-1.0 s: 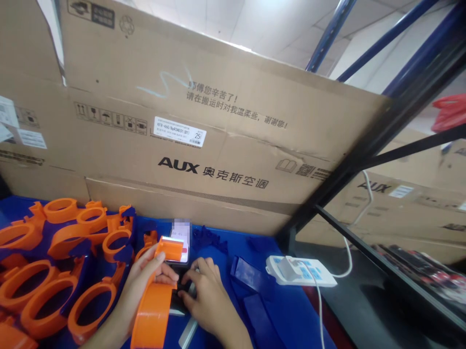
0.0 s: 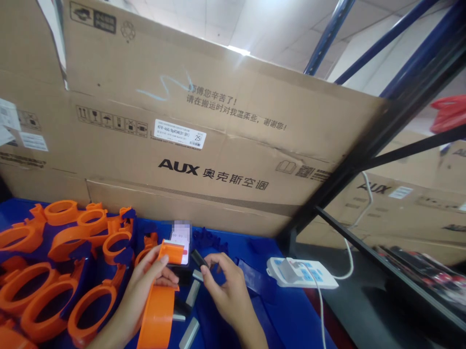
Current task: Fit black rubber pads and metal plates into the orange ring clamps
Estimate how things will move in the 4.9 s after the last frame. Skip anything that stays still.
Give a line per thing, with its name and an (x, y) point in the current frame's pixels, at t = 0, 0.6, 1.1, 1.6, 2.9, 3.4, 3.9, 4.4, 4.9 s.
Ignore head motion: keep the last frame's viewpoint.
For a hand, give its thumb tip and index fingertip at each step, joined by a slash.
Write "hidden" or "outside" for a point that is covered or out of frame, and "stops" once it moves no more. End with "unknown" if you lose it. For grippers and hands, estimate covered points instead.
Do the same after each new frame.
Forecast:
orange ring clamp body: (158, 301) (167, 310) (166, 313) (163, 310) (163, 316) (164, 315) (166, 313) stops
black rubber pad: (199, 260) (186, 262) (183, 264) (171, 258) (173, 261) (173, 261) (173, 261) (169, 257) (174, 263)
small blue plastic clip: hidden hidden hidden hidden hidden (209, 260) (192, 265) (186, 265) (191, 267)
left hand: (170, 253)/(170, 251) (181, 268)/(180, 251) (182, 269)/(180, 254) (174, 256)/(173, 264) (177, 252)/(177, 258) (176, 260)/(171, 268) (174, 260)/(173, 265) (171, 258)/(173, 258) (177, 263)/(179, 260)
right hand: (205, 266)/(204, 267) (194, 272)/(192, 260) (195, 269)/(190, 265) (205, 261)/(199, 254) (207, 255)/(204, 245) (204, 255)/(204, 252) (201, 269)/(195, 264) (189, 273)/(186, 262) (191, 275)/(190, 254)

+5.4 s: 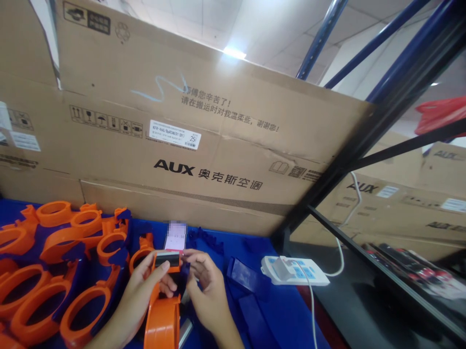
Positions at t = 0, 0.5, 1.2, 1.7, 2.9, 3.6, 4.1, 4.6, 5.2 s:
orange ring clamp body: (162, 308) (158, 304) (157, 311) (158, 312) (158, 322) (154, 318) (160, 318) (161, 318) (156, 320)
black rubber pad: (167, 260) (162, 252) (165, 257) (166, 258) (172, 266) (168, 262) stops
small blue plastic clip: (185, 267) hidden hidden hidden (194, 264) (188, 272) (191, 270) (187, 271) (180, 279)
left hand: (171, 260)/(173, 258) (166, 250)/(161, 250) (168, 255)/(161, 256) (169, 257)/(161, 255) (174, 265)/(176, 267) (169, 258)/(175, 258) (172, 260)/(172, 257) (172, 261)/(170, 257) (172, 261)/(169, 262)
right hand: (188, 270)/(188, 260) (203, 261)/(199, 263) (214, 320)/(212, 307) (212, 300)/(207, 291) (195, 268)/(193, 255) (188, 278)/(184, 252) (195, 272)/(192, 261) (188, 280)/(185, 256) (186, 281)/(185, 283)

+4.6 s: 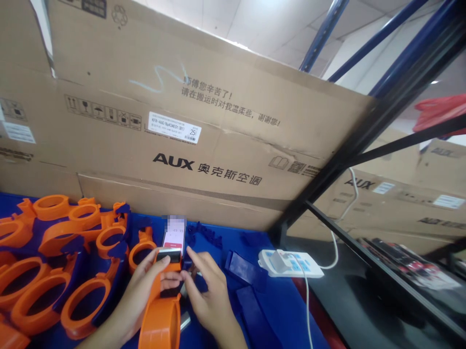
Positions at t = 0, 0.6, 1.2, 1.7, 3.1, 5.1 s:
orange ring clamp body: (161, 308) (157, 310) (157, 312) (159, 312) (157, 318) (192, 309)
black rubber pad: (170, 257) (168, 257) (170, 264) (171, 263) (171, 272) (198, 254)
small blue plastic clip: (186, 264) (180, 271) (178, 276) (179, 276) (183, 283) hidden
left hand: (172, 254)/(170, 250) (172, 254)/(169, 256) (175, 268)/(177, 250) (177, 267)/(179, 250) (177, 287)/(182, 250) (184, 278)/(190, 255)
right hand: (187, 272)/(185, 249) (185, 273)/(185, 275) (185, 282)/(179, 258) (186, 281)/(181, 256) (189, 278)/(190, 248) unknown

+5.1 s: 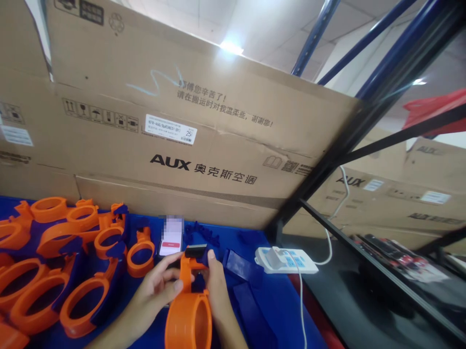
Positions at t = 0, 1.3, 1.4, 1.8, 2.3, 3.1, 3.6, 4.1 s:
orange ring clamp body: (189, 304) (167, 298) (167, 299) (163, 306) (167, 297) (173, 285) (162, 264) (162, 263)
blue plastic side cover: (242, 267) (223, 255) (212, 259) (190, 268) (191, 264) (185, 266) (179, 277) (174, 278)
left hand: (182, 275)/(187, 253) (160, 250)/(182, 256) stops

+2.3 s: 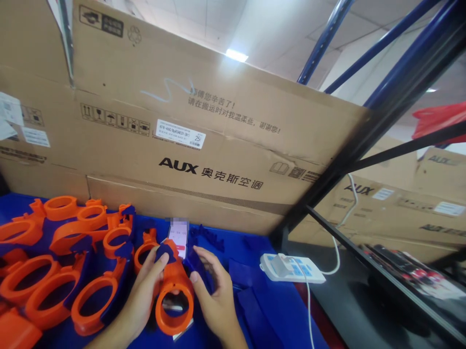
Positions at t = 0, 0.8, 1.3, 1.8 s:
orange ring clamp body: (174, 300) (180, 288) (169, 267) (169, 265)
blue plastic side cover: (198, 269) (192, 270) (186, 281) (182, 282)
right hand: (194, 270)/(197, 249) (189, 276)/(190, 255) (176, 296)/(186, 262) (178, 294)/(187, 266)

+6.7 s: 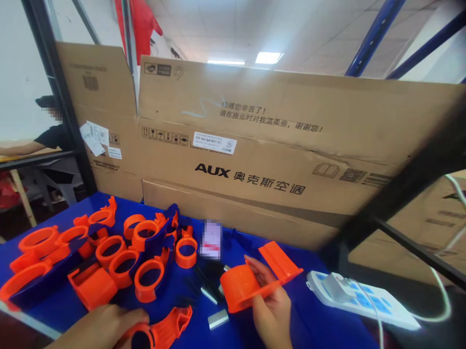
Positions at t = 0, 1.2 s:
orange ring clamp with flat plate: (258, 278) (248, 282)
orange ring clamp body: (92, 286) (85, 277)
right hand: (248, 280)/(245, 258) (241, 285)/(236, 265)

